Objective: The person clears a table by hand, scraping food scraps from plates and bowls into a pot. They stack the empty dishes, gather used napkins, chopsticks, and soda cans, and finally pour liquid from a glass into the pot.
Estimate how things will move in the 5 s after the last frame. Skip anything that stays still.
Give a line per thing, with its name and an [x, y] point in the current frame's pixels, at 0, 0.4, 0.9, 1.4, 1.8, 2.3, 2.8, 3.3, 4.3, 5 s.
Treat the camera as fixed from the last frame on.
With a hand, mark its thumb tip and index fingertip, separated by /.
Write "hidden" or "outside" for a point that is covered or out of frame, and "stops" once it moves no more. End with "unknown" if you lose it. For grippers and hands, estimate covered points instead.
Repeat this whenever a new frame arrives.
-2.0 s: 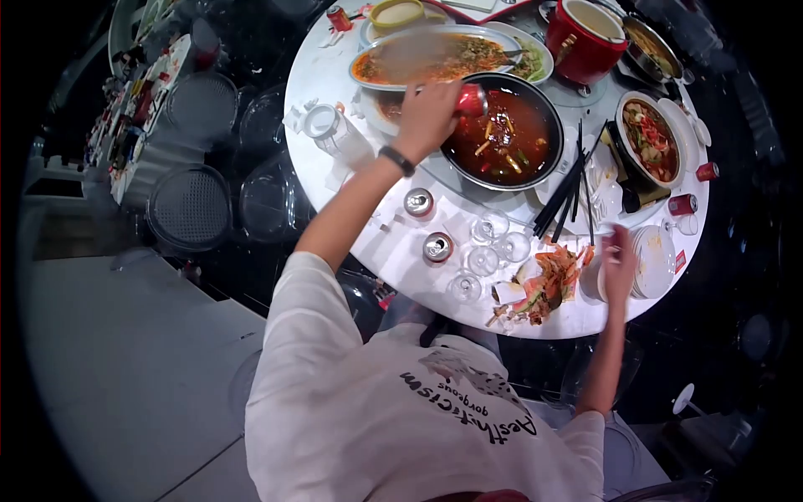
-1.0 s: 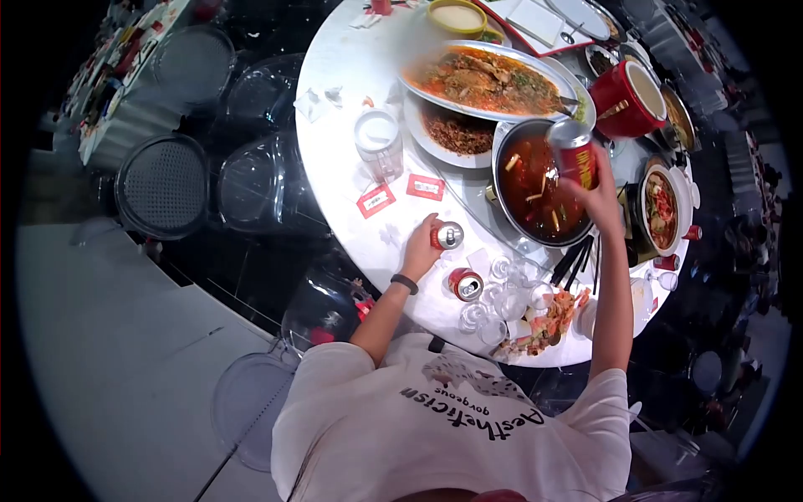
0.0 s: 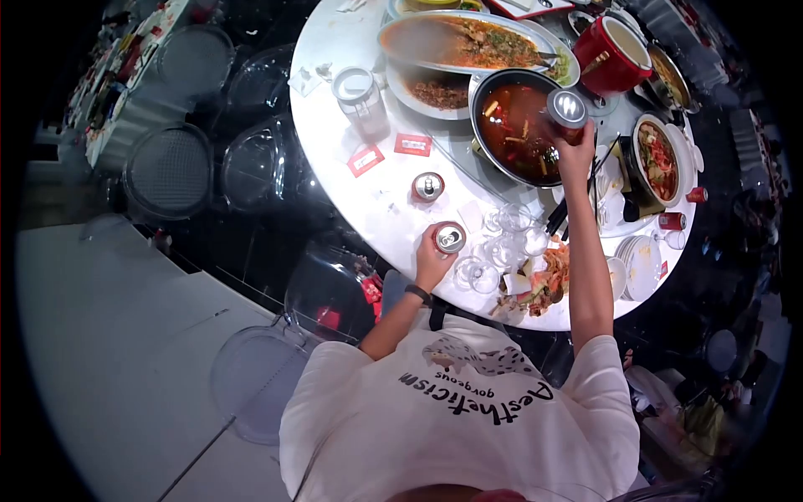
red soda can: [567, 115] [459, 212] [448, 224] [455, 223] stops
red soda can: [448, 238] [434, 236] [421, 233] stops
left hand: [456, 250]/[438, 226] [448, 244]/[423, 229] [434, 242]/[403, 227] [372, 312]/[348, 306] [328, 319]/[310, 314] [290, 122]/[281, 114] [299, 71]/[301, 66] [240, 108]/[239, 105] [272, 14]/[273, 13] outside
right hand: [546, 127]/[566, 108] [469, 206]/[466, 194] [457, 229]/[445, 207] [498, 255]/[495, 229] [536, 275]/[548, 249] [530, 250]/[554, 229] [331, 169]/[365, 147] [296, 67]/[310, 51] [283, 52]/[298, 55] [307, 11]/[325, 6]

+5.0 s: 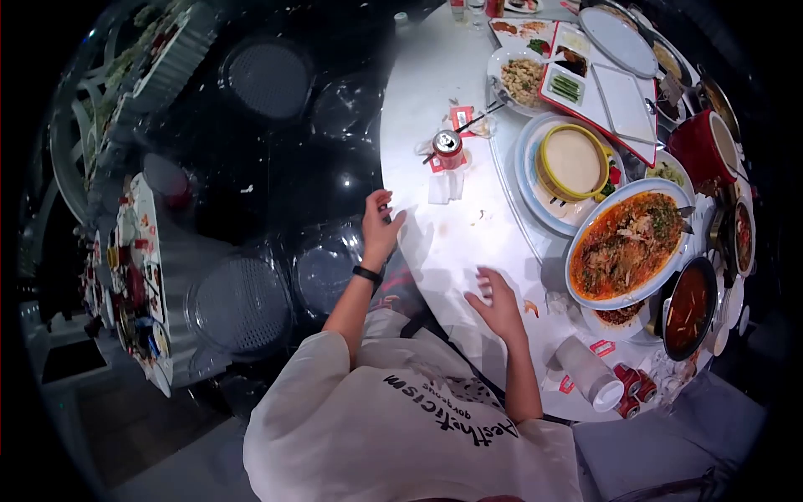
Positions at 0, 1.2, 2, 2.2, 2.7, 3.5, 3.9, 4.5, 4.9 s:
red soda can: [448, 149] [503, 232] [631, 353] [672, 384] [704, 343] [705, 323] [705, 328] [710, 316] [714, 319]
pair of black chopsticks: [463, 129] [448, 112] [442, 60] [433, 77] [457, 237] [445, 214] [465, 198] [622, 391] [642, 437]
left hand: [400, 213]/[386, 195] [450, 111]/[448, 117] [449, 65]/[453, 75] [440, 82]/[444, 94] [457, 227]/[466, 242] [465, 235]/[474, 251] [478, 224]/[482, 242] [586, 415]/[586, 412] [608, 470]/[613, 461]
right hand: [470, 291]/[483, 266] [481, 213]/[523, 237] [624, 338]/[659, 356] [672, 376]/[694, 379] [710, 350]/[716, 342] [713, 322]/[717, 319] [712, 324]/[712, 324] [710, 328]/[713, 323] [720, 331]/[723, 329]

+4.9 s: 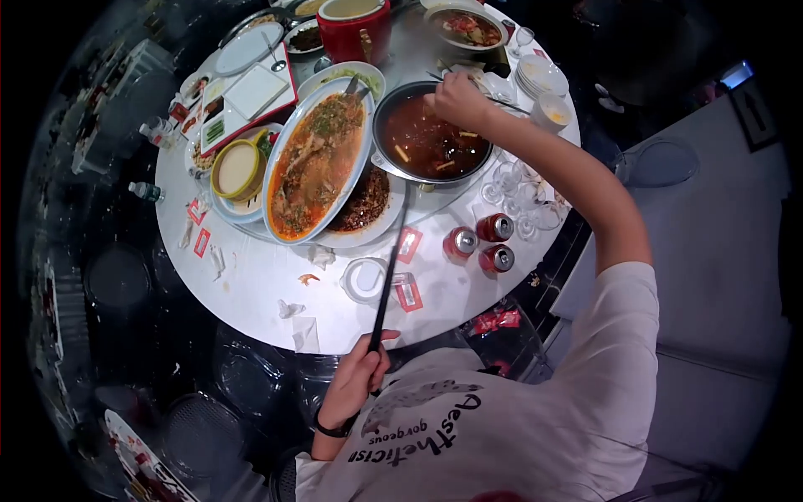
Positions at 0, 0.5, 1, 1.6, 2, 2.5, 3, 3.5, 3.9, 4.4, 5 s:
red soda can: [435, 105] [454, 108] [442, 106] [456, 101] [457, 106] [431, 102] [444, 106] [446, 113] [452, 131] [460, 126] [444, 226]
pair of black chopsticks: [388, 282] [454, 260] [483, 241] [497, 95] [472, 85] hidden hidden hidden hidden hidden hidden
left hand: [375, 351]/[393, 336] [433, 305]/[440, 296] [462, 285]/[470, 273] [528, 118]/[503, 110] [502, 102]/[477, 88] [559, 130]/[547, 107] [503, 274]/[495, 251] [343, 375]/[342, 363] [289, 363]/[291, 354] [311, 353]/[314, 343] [350, 379]/[352, 369]
right hand: [443, 102]/[445, 96] [462, 112]/[456, 96] [447, 104]/[447, 98] [436, 110]/[434, 95] [440, 111]/[434, 99] [435, 101]/[434, 95] [448, 99]/[445, 95] [459, 116]/[445, 102] [461, 146]/[453, 122] [471, 137]/[462, 112] [442, 230]/[452, 217]

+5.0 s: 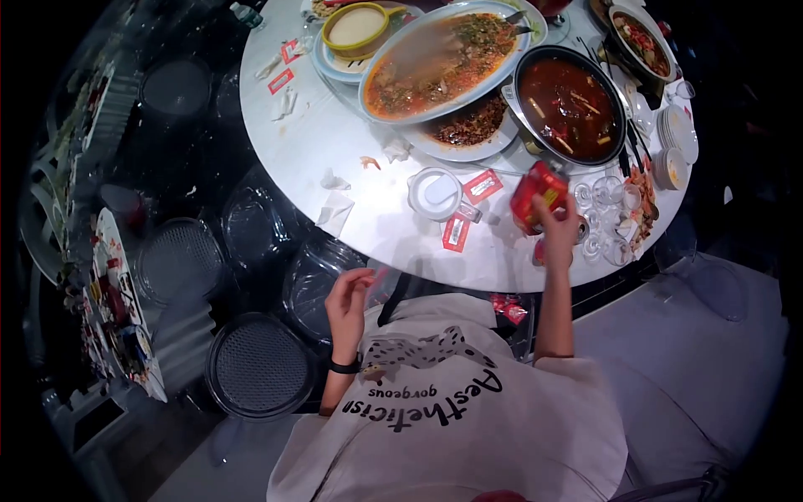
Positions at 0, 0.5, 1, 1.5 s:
red soda can: [541, 193] [499, 222] stops
left hand: [361, 282]/[369, 273] [346, 270]/[355, 263] [280, 185]/[289, 183] [294, 190]/[302, 191]
right hand: [539, 195]/[552, 190] [483, 227]/[513, 222] [464, 253]/[478, 254] [444, 247]/[445, 257]

